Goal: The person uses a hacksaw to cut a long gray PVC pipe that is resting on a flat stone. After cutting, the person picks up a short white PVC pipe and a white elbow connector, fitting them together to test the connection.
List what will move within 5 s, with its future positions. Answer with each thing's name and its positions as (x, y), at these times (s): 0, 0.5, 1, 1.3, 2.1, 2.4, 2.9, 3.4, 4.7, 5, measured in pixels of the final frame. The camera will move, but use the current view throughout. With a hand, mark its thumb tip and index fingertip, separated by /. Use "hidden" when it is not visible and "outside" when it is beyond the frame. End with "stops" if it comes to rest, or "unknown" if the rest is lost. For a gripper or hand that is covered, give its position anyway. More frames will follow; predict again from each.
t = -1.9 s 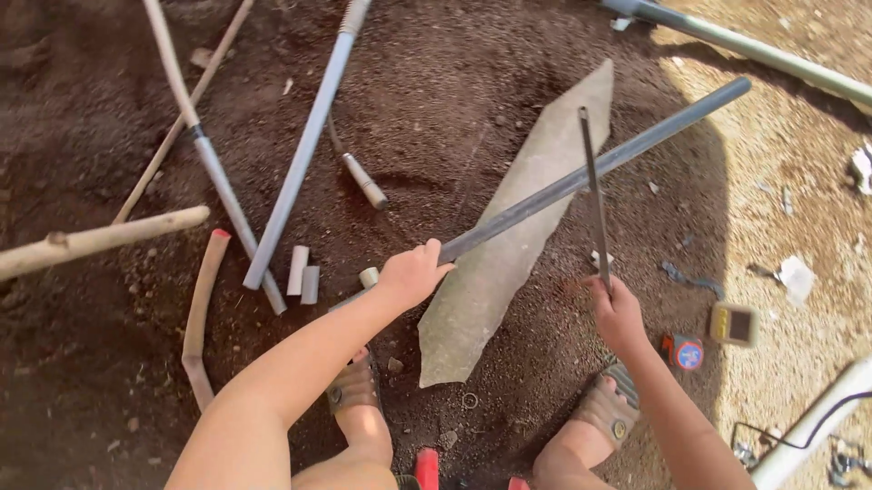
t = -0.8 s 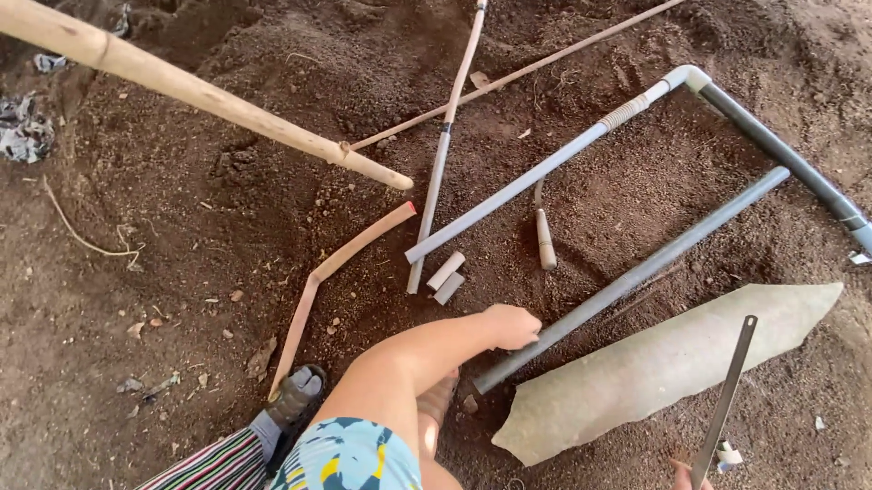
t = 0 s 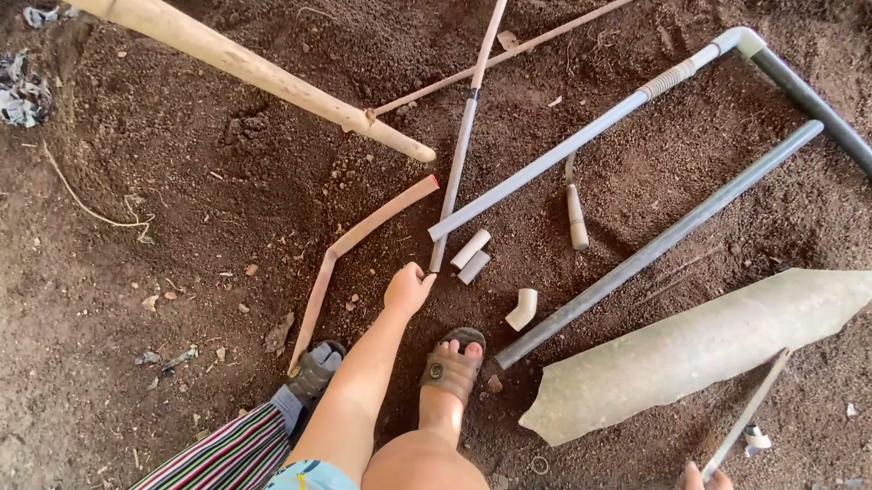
hacksaw blade: hidden (740, 422) (734, 424) (763, 434) (747, 443) stops
kinked pinkish hose with red end: (334, 252) (334, 252) (336, 256) (352, 266) (432, 212) (602, 244) (657, 373) (659, 398) (665, 367) (654, 369)
left hand: (435, 278)/(420, 279) (331, 302)/(321, 300) (330, 339)/(309, 339) (353, 318)/(336, 325) (407, 251)/(398, 245) (552, 268)/(554, 248) (578, 352)/(593, 331) (584, 364)/(585, 345) (514, 337)/(506, 317) (512, 327)/(512, 307)

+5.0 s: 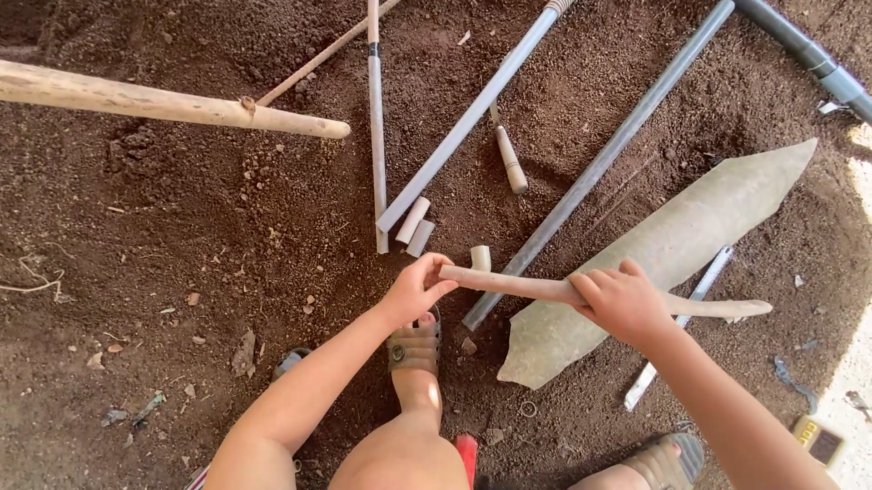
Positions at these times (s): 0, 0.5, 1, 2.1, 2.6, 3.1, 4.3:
kinked pinkish hose with red end: (597, 295) (601, 316) (602, 360) (575, 281) (590, 303) (261, 235) (281, 284)
light gray bent PVC pipe with ribbed section: (484, 101) (484, 101) (484, 101) (484, 101) (484, 101) (484, 101) (536, 127)
left hand: (456, 285)/(453, 265) (476, 301)/(474, 280) (471, 299)/(466, 290) (486, 278)/(490, 242) (615, 329)/(632, 294) (467, 199)/(456, 182) (415, 228)/(409, 205)
right hand: (569, 296)/(576, 281) (571, 314)/(573, 293) (757, 351)/(793, 358) (634, 293)/(644, 274) (554, 308)/(563, 313) (600, 282)/(597, 242) (482, 248)/(469, 222)

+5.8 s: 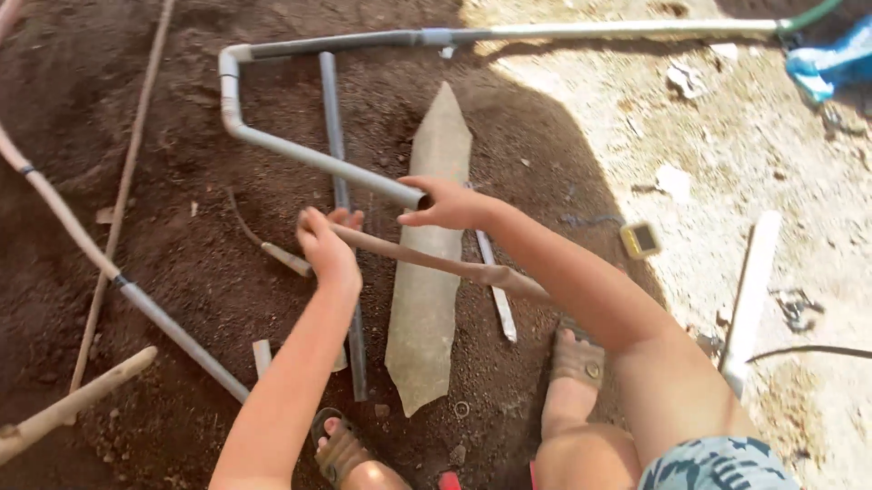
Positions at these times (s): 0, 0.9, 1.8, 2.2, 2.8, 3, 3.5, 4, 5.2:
kinked pinkish hose with red end: (490, 275) (530, 327) (498, 174) (637, 263) (626, 293) (646, 297) (689, 321) (677, 310) (688, 319)
light gray bent PVC pipe with ribbed section: (307, 155) (301, 177) (307, 174) (305, 169) (302, 166) (301, 168) (309, 164) (307, 169) (304, 175)
left hand: (305, 209)/(308, 214) (411, 229)/(431, 247) (412, 228)/(418, 237) (407, 213)/(415, 223) (412, 212)/(419, 223) (417, 213)/(421, 222) (429, 214)/(432, 221) (431, 220)/(431, 228) (430, 234)/(429, 241)
right hand: (399, 222)/(401, 182) (440, 273)/(446, 244) outside/(558, 11) (457, 231)/(464, 227) (451, 262)/(463, 245) (448, 260)/(462, 244) (459, 253)/(472, 230) (459, 248)/(480, 240) (460, 261)/(481, 256)

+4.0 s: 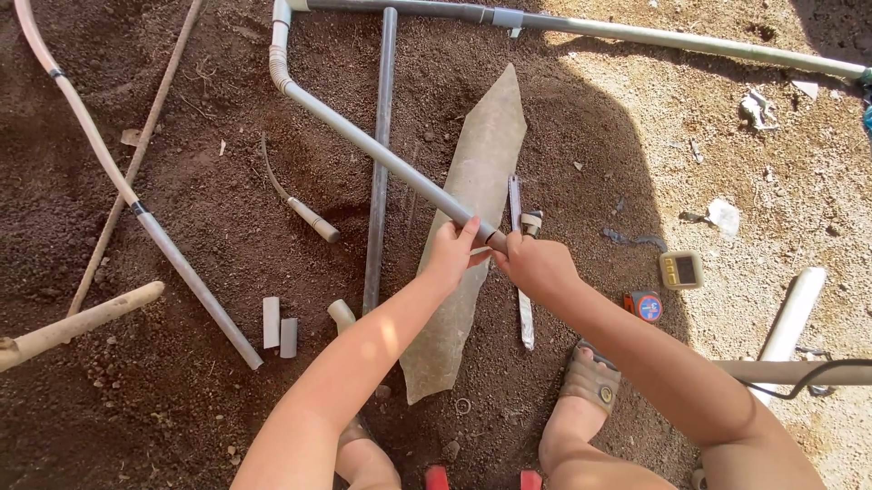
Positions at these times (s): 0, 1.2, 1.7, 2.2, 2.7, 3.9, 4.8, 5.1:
kinked pinkish hose with red end: (715, 370) (726, 383) (699, 330) (697, 276) (664, 256) (624, 269) (686, 331) (661, 320)
light gray bent PVC pipe with ribbed section: (360, 137) (356, 143) (352, 146) (347, 153) stops
gray pipe taped to pale hose: (138, 208) (138, 208) (138, 208) (138, 208) (138, 208) (210, 133) (228, 126) (232, 127)
left hand: (474, 218)/(470, 225) (468, 232)/(464, 238) (456, 228)/(455, 240) (438, 241)/(446, 255) (290, 264)/(291, 271) (402, 255)/(404, 261) (432, 222)/(438, 230) (431, 225)/(437, 232)
right hand: (498, 253)/(521, 250) (497, 267)/(518, 266) (493, 271)/(512, 265) (488, 280)/(507, 265) (477, 309)/(497, 293) (437, 276)/(455, 261) (451, 257)/(477, 248) (450, 248)/(472, 242)

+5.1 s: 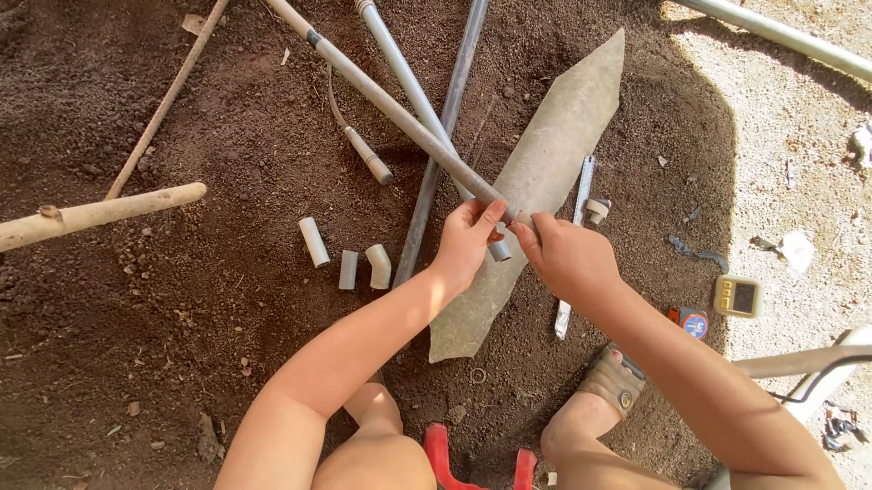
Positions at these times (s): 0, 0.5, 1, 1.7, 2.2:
kinked pinkish hose with red end: (738, 369) (736, 361) (755, 385) (738, 372) (711, 324)
left hand: (505, 200)/(506, 208) (502, 200)/(502, 210) (502, 201)/(503, 209) (505, 204)/(506, 213) (474, 200)/(500, 219)
right hand: (518, 230)/(538, 227) (523, 239)/(544, 232) (518, 232)/(547, 242) (512, 230)/(536, 234) (493, 213)/(517, 217)

